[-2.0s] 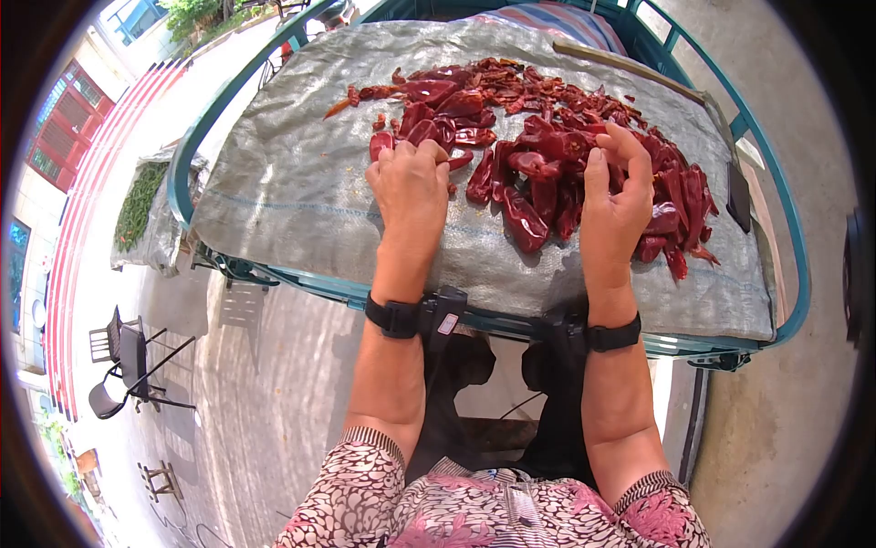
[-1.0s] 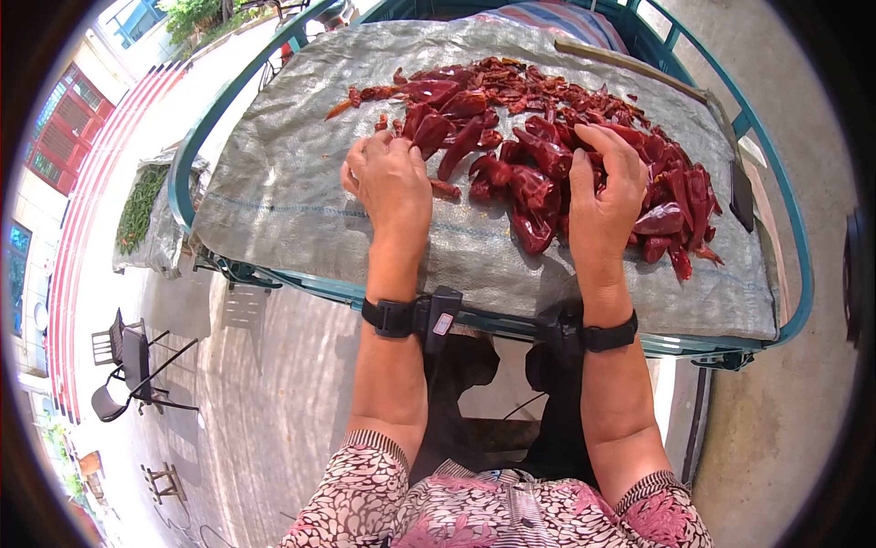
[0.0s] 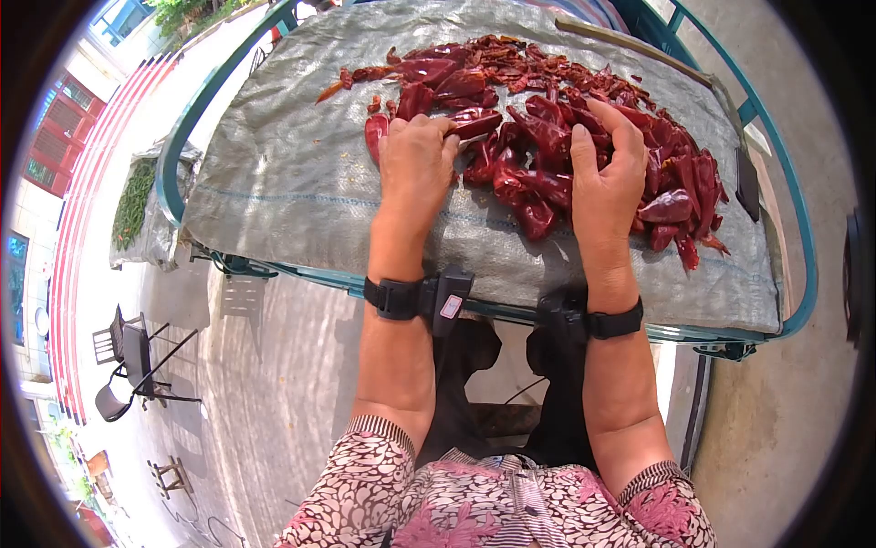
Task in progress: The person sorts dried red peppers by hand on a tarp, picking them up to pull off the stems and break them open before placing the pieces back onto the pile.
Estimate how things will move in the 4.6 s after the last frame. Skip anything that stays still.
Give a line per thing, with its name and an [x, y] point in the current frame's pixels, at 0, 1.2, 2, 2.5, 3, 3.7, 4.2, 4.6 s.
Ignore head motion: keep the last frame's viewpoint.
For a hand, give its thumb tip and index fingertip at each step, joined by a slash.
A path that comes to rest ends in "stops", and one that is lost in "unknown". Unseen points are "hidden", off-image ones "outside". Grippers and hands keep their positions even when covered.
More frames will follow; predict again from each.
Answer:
broad flat dried red pepper: [376, 136] [406, 103] [411, 102] [494, 138] [507, 151] [546, 175] stops
left hand: [455, 139]/[451, 125] [387, 117]/[387, 97] [428, 149]/[413, 131] [465, 130]/[465, 121] [477, 126]/[482, 116] [444, 143]/[440, 116] [476, 98]/[458, 70] [478, 104]/[460, 77]
right hand: [573, 131]/[591, 103] [575, 133]/[585, 105] [578, 131]/[595, 98] [527, 150]/[542, 102] [536, 149]/[530, 127] [583, 141]/[587, 115] [533, 268]/[548, 243] [500, 295]/[495, 285]

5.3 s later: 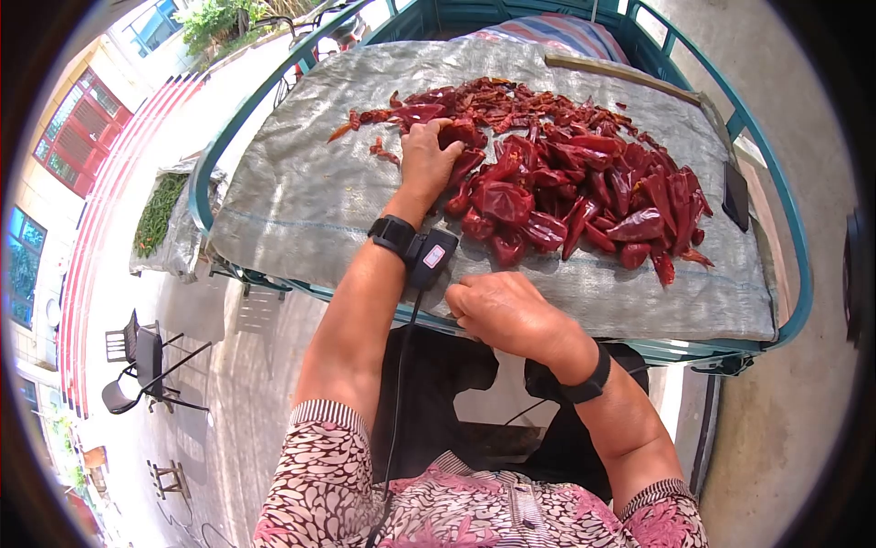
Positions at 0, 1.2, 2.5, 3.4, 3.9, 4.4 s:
short crumpled red pepper: [460, 133] [514, 159] [491, 175] stops
left hand: [461, 147]/[448, 122] [499, 143]/[507, 139] [488, 144]/[498, 130] [450, 143]/[450, 128] [455, 134]/[454, 116] [497, 155]/[506, 136]
right hand: [467, 309]/[467, 306] [528, 166]/[547, 133] [518, 163]/[534, 127] [519, 169]/[516, 160] [530, 165]/[528, 153] [511, 158]/[520, 130]

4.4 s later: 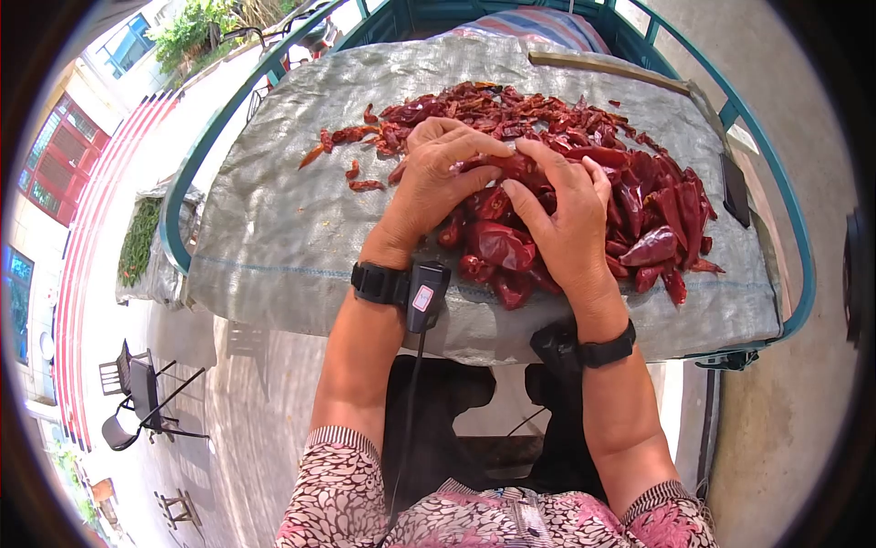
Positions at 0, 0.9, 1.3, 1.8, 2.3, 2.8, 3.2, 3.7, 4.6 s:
glossy maroon dried pepper: [409, 114] [409, 114] [401, 102] [424, 99] [571, 162] [552, 184] [413, 179] stops
left hand: [493, 175]/[503, 153] [437, 132]/[430, 127] [410, 119]/[408, 115] [409, 104]/[411, 88] [525, 174]/[540, 141] [516, 185]/[535, 147] [406, 151]/[403, 121] [388, 163]/[390, 146] [539, 189]/[541, 168]
right hand: [513, 182]/[522, 148] [554, 188]/[557, 156] [551, 189]/[552, 159] [556, 182]/[565, 153] [542, 164]/[556, 140] [552, 158]/[544, 161] [550, 170]/[541, 155] [545, 180]/[536, 166] [507, 227]/[531, 177]

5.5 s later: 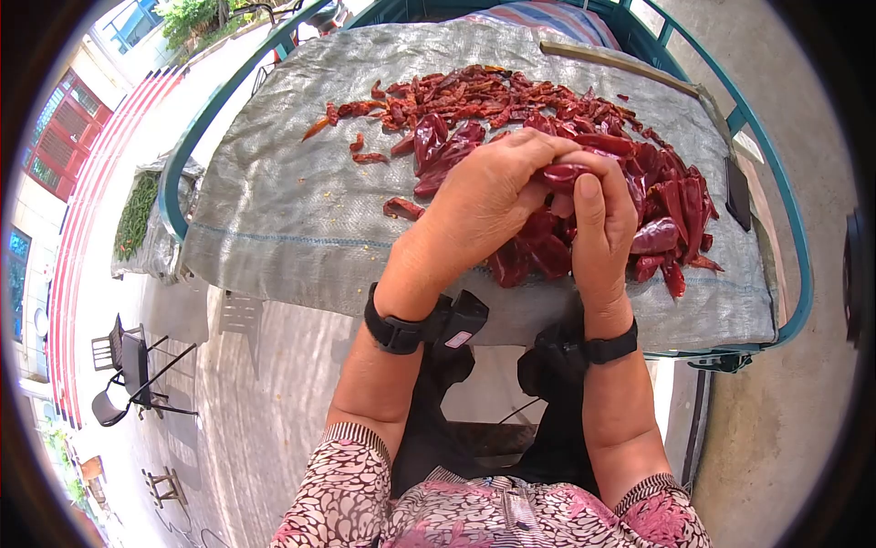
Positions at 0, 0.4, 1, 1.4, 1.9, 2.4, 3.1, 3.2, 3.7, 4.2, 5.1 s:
narrow bright red pepper: [564, 174] [495, 180] [521, 162] [513, 167] [508, 172] stops
long dark red pepper: hidden hidden hidden hidden [469, 158] [468, 158] [517, 169] [462, 136] [364, 168] stops
tapered dried red pepper: hidden hidden hidden hidden hidden hidden hidden hidden [462, 152] [504, 147] [468, 162]
left hand: [542, 180]/[572, 135] [427, 142]/[422, 107] [505, 166]/[506, 150] [484, 151]/[489, 138] [454, 172]/[458, 145] [454, 175]/[453, 154] [490, 162]/[493, 152] [438, 139]/[438, 122] [453, 174]/[451, 153] [474, 150]/[476, 140] [445, 155]/[462, 146]
right hand: [579, 169]/[563, 157] [581, 163]/[571, 143] [541, 168]/[555, 150] [536, 177]/[535, 161] [561, 165]/[557, 153] [558, 168]/[552, 156] [540, 171]/[540, 156] [559, 164]/[555, 151] [563, 163]/[557, 153] [556, 163]/[557, 148] [569, 165]/[562, 152]

